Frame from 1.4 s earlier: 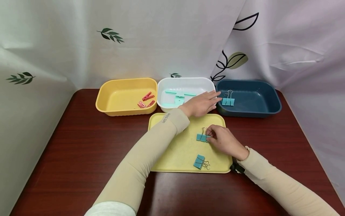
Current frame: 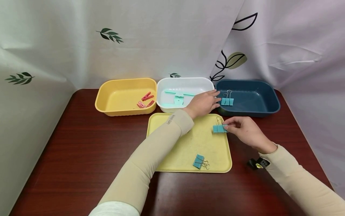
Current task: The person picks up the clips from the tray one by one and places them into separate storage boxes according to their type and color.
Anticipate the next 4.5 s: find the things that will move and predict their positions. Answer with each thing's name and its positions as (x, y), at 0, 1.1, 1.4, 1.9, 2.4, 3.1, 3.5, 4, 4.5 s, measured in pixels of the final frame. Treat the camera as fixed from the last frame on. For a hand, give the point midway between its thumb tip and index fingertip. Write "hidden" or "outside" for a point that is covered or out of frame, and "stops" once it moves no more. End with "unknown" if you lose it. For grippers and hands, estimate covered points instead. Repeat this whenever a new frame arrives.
teal binder clip: (219, 128) (232, 108) (236, 102) (234, 101) (231, 103) (230, 108) stops
right hand: (223, 127) (237, 105) (241, 99) (239, 98) (236, 100) (235, 105) stops

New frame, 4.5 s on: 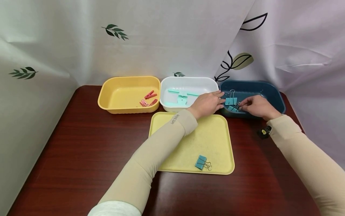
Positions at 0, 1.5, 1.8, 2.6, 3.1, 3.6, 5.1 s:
teal binder clip: (202, 162) (202, 162) (202, 162) (202, 162) (202, 162) (201, 162) (208, 158)
right hand: (240, 107) (233, 118) (229, 125) (215, 145) (209, 159) (206, 168) (208, 160)

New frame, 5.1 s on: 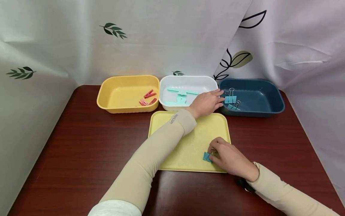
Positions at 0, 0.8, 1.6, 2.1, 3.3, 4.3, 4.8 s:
teal binder clip: (208, 157) (210, 157) (211, 156) (216, 150) (233, 125) (246, 105) (246, 103)
right hand: (208, 158) (209, 155) (211, 154) (218, 149) (234, 122) (248, 101) (250, 99)

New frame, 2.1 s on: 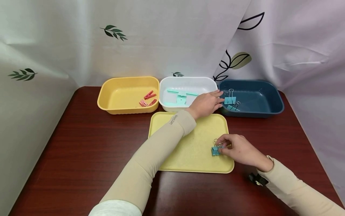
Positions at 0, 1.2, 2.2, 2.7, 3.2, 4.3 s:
teal binder clip: (216, 151) (233, 125) (245, 106) (246, 103) (243, 106) (241, 108)
right hand: (217, 149) (233, 123) (247, 102) (249, 100) (246, 103) (245, 106)

